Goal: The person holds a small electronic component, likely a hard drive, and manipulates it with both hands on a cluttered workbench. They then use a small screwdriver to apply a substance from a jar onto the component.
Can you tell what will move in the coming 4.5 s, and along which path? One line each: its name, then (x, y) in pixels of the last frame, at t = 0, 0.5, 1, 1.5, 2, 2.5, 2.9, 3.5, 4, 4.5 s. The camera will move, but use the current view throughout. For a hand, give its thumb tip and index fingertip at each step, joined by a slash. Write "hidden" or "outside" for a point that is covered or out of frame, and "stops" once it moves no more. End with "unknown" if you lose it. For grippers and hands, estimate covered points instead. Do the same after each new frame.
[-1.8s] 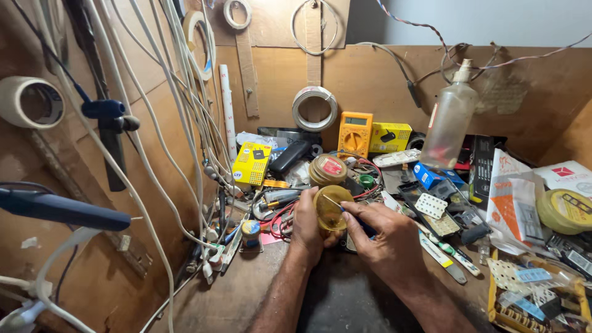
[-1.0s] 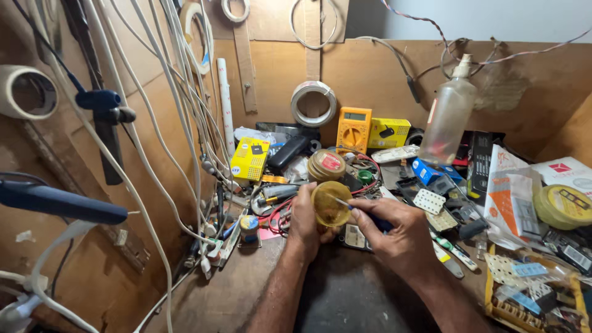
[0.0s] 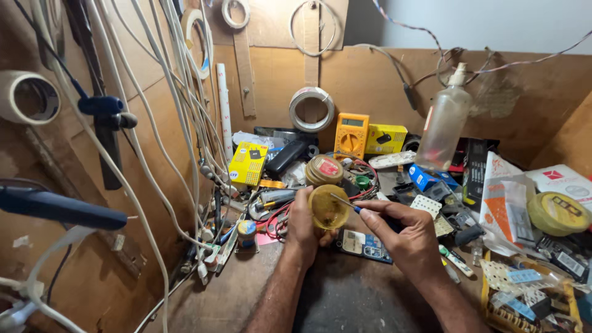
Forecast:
open yellow translucent flux jar: (328, 206) (306, 180) (294, 189) stops
small blue-handled screwdriver: (367, 213) (388, 205) (397, 207) (392, 208) (390, 234) (386, 246) (389, 243) (386, 244) stops
opened phone with blue circuit board: (364, 245) (364, 245) (364, 245) (365, 245) (342, 229) stops
left hand: (306, 188)/(334, 200) (318, 179)/(297, 159) (314, 199)/(272, 165) (353, 259)/(349, 217) (347, 241)/(330, 208) stops
right hand: (365, 216)/(359, 206) (394, 194)/(384, 199) (385, 194)/(377, 205) (382, 200)/(382, 198) (381, 232)/(384, 223) (379, 244)/(381, 235) (384, 243)/(387, 234) (379, 244)/(382, 235) stops

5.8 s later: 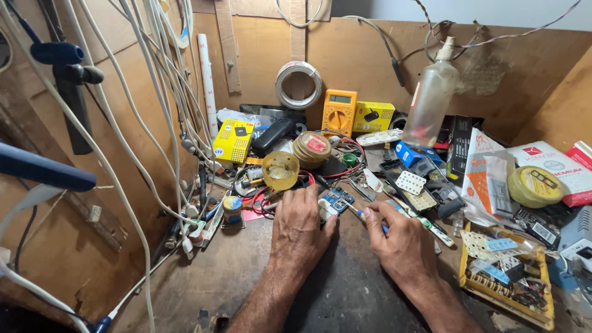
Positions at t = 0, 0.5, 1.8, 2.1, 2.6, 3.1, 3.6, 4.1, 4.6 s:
right hand: (366, 210)/(370, 208) (366, 212)/(369, 208) (363, 222)/(364, 214) stops

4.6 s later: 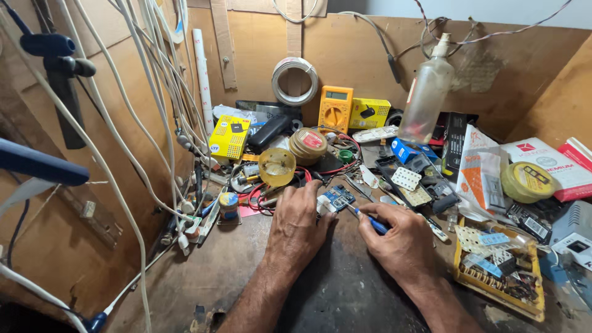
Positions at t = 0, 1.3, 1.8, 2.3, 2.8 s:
right hand: (361, 217)/(362, 207) (363, 219)/(368, 212) (361, 220)/(364, 212) (362, 218)/(367, 209) (370, 210)/(374, 204)

